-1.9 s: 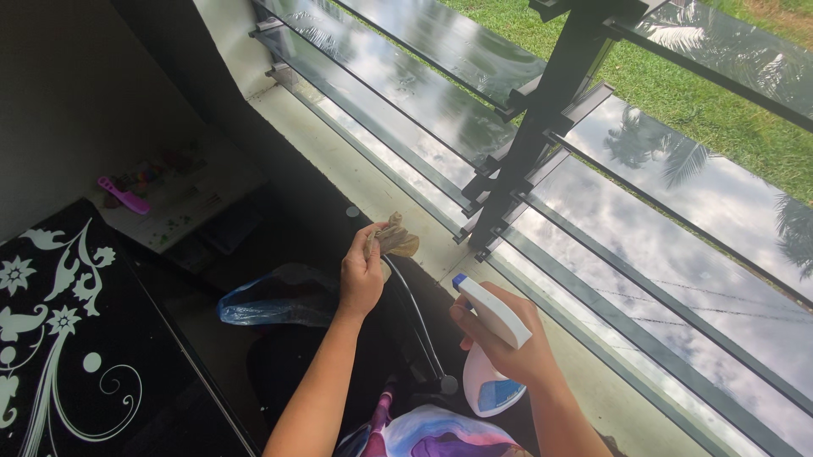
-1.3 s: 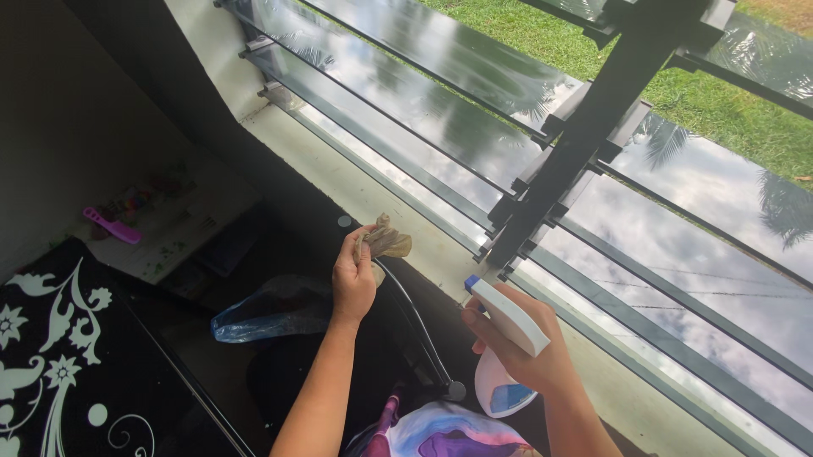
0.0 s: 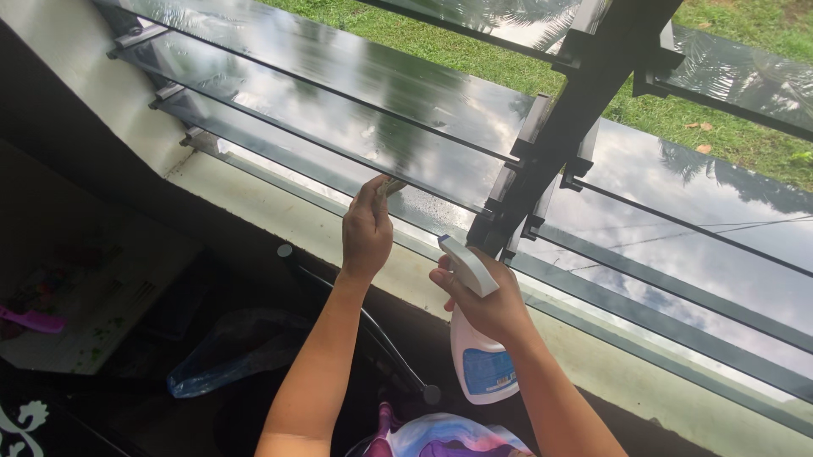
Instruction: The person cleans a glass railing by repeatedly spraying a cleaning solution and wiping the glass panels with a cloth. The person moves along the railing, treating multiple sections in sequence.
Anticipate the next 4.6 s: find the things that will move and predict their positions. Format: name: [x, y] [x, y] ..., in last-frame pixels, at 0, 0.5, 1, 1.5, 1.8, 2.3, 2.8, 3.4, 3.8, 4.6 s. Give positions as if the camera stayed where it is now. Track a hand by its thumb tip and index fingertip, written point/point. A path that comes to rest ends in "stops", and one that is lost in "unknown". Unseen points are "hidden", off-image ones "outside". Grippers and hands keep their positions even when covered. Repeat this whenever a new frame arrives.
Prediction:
white spray bottle with blue nozzle and label: [479, 336] [460, 327] [421, 307] [357, 263] [323, 248] [394, 289] [439, 323] [492, 369] [486, 361] [403, 317]
crumpled beige cloth: [389, 189] [394, 194] [288, 175] [216, 192] [197, 193] [264, 197] [312, 189] [392, 219] [429, 235] [315, 176]
left hand: [385, 195]/[385, 176] [384, 194]/[389, 177] [261, 176]/[271, 155] [188, 198]/[197, 176] [174, 202]/[183, 181] [244, 200]/[249, 184] [306, 196]/[308, 184] [408, 230]/[412, 221] [447, 254]/[460, 233] [322, 196]/[325, 182]
right hand: [434, 272]/[443, 264] [415, 275]/[424, 257] [365, 240]/[381, 245] [296, 199]/[315, 206] [259, 184]/[278, 187] [330, 243]/[346, 236] [376, 266]/[397, 264] [461, 301]/[472, 309] [456, 299]/[467, 310] [362, 279]/[379, 285]

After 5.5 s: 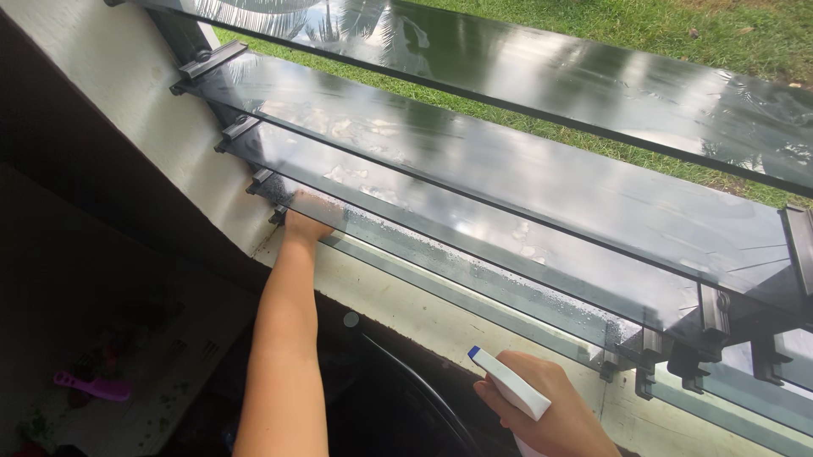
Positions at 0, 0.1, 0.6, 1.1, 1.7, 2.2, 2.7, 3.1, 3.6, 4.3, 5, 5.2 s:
white spray bottle with blue nozzle and label: [522, 413] [523, 414] [504, 422] [533, 415] [612, 433] outside outside [633, 455] [639, 448] [685, 456] [687, 454] [674, 454]
crumpled beige cloth: [332, 228] [325, 226] [290, 220] [411, 254] [363, 244] [320, 236] [398, 259] [402, 261] [387, 238] [558, 325] [555, 365] [550, 369]
left hand: [332, 211]/[329, 211] [334, 210]/[330, 206] [340, 217]/[288, 206] [444, 269]/[409, 251] [527, 318]/[527, 311] [361, 250]/[353, 222] [421, 266]/[411, 239] [415, 260]/[408, 242] [410, 241]/[398, 234] [561, 359]/[575, 345] [570, 340]/[569, 335] [557, 361]/[556, 356]
right hand: [475, 385]/[496, 390] [477, 387]/[497, 392] [442, 385]/[463, 391] [480, 366]/[489, 365] [579, 378]/[583, 376] [603, 407]/[606, 405] [600, 403]/[602, 401] [593, 400]/[593, 395] [607, 399]/[608, 395] [657, 408]/[659, 392] [651, 408]/[655, 396] [638, 411]/[642, 398]

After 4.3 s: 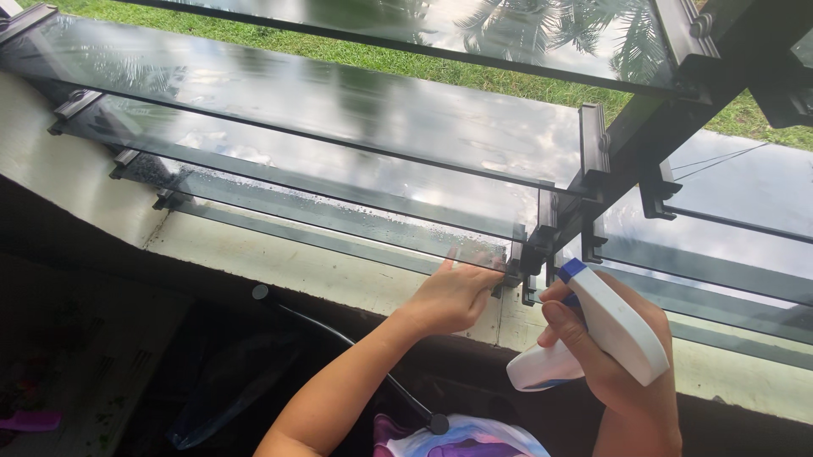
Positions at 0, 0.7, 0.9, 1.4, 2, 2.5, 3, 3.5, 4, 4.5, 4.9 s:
white spray bottle with blue nozzle and label: [578, 345] [580, 343] [569, 346] [510, 345] [503, 343] [532, 353] [537, 347] [518, 358] [517, 368] [524, 375] [523, 370]
crumpled beige cloth: [480, 259] [482, 296] [476, 301] [373, 279] [280, 253] [208, 233] [437, 263] [215, 211] [267, 207] [444, 240] [381, 201]
left hand: [486, 290]/[498, 273] [492, 270]/[491, 266] [481, 292]/[480, 287] [369, 270]/[368, 270] [458, 260]/[459, 256] [277, 195]/[273, 182] [491, 268]/[489, 259] [234, 217]/[217, 191] [283, 199]/[275, 195] [451, 238]/[445, 239] [404, 218]/[410, 206]
right hand: [552, 310]/[553, 296] [547, 311]/[551, 300] [537, 317]/[540, 305] [474, 322]/[478, 313] [466, 323]/[468, 310] [494, 325]/[507, 317] [503, 324]/[507, 312] [480, 318]/[485, 312] [459, 318]/[480, 325] [473, 331]/[485, 331] [471, 335]/[482, 329]

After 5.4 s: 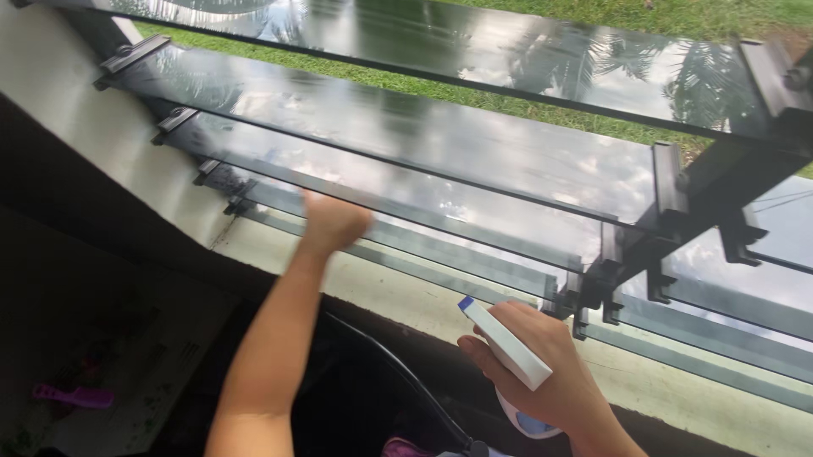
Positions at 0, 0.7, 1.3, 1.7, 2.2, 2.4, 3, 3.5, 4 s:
white spray bottle with blue nozzle and label: [518, 378] [507, 333] [521, 345] [524, 342] [516, 350] [510, 351] [600, 371] [605, 367] [590, 381]
crumpled beige cloth: [411, 221] [384, 228] [278, 193] [218, 172] [197, 176] [256, 179] [476, 248] [485, 241] hidden
left hand: [354, 213]/[348, 203] [373, 186]/[367, 185] [312, 177]/[307, 176] [268, 173]/[247, 163] [269, 164]/[259, 153] [315, 176]/[311, 177] [515, 289]/[513, 272] [530, 272]/[521, 275] [325, 189]/[320, 185]
right hand: [465, 344]/[488, 340] [482, 303]/[490, 294] [499, 314]/[506, 306] [504, 311]/[511, 303] [493, 323]/[501, 313] [491, 327]/[498, 314] [593, 335]/[601, 320] [596, 329]/[610, 307] [569, 347]/[572, 323]

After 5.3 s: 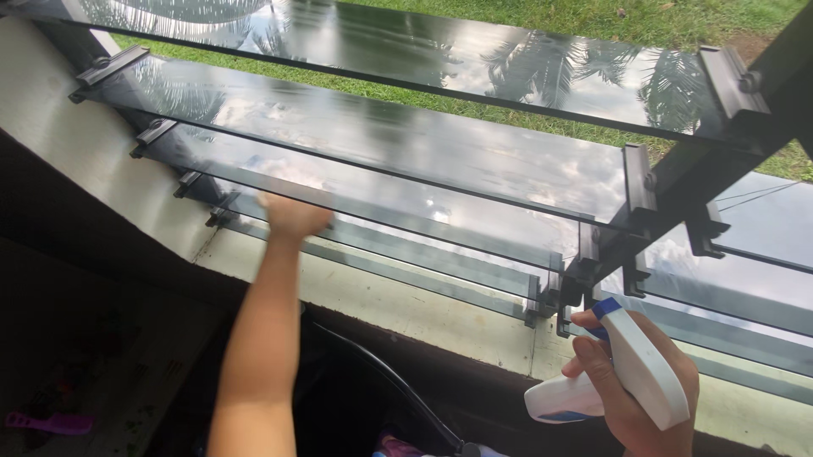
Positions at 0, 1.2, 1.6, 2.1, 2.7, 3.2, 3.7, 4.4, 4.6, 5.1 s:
white spray bottle with blue nozzle and label: [602, 382] [573, 378] [576, 377] [584, 381] [579, 383] [602, 386] [608, 383] [607, 380] [613, 386] [594, 384]
crumpled beige cloth: [273, 197] [243, 156] [449, 201] [162, 158] [208, 130] [440, 206] [469, 224] [325, 185] [179, 170] [454, 202]
left hand: [323, 196]/[321, 190] [228, 155]/[235, 139] [532, 232]/[524, 225] [257, 164]/[251, 161] [272, 133]/[262, 136] [508, 221]/[491, 228] [537, 263]/[537, 229] [380, 215]/[369, 176] [237, 153]/[230, 139] [525, 238]/[521, 233]
right hand: [581, 341]/[584, 318] [532, 329]/[533, 313] [537, 336]/[538, 316] [543, 343]/[544, 328] [545, 348]/[547, 332] [574, 342]/[578, 325] [578, 338]/[582, 323] [577, 336]/[582, 318] [582, 341]/[585, 323] [567, 342]/[571, 325]

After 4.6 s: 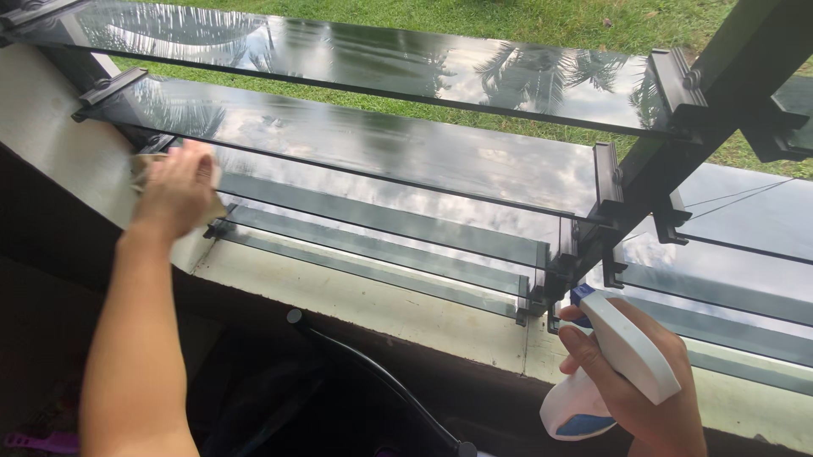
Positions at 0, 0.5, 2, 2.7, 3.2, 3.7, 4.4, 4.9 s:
white spray bottle with blue nozzle and label: [597, 376] [579, 374] [594, 385] [585, 388] [597, 390] [600, 389] [610, 399] [586, 398]
crumpled beige cloth: [159, 175] [437, 201] [152, 161] [74, 101] [109, 104] [132, 105] [336, 146] [374, 185]
left hand: [219, 157]/[212, 144] [508, 234]/[505, 229] [216, 163]/[209, 160] [27, 98]/outside [206, 75]/[189, 72] [254, 80]/[230, 88] [455, 165]/[422, 151] [487, 233]/[455, 171]
right hand: [565, 332]/[569, 315] [551, 334]/[555, 317] [561, 343]/[565, 325] [552, 350]/[554, 330] [558, 353]/[564, 337] [561, 353]/[566, 338] [572, 352]/[572, 336] [546, 364]/[549, 348]

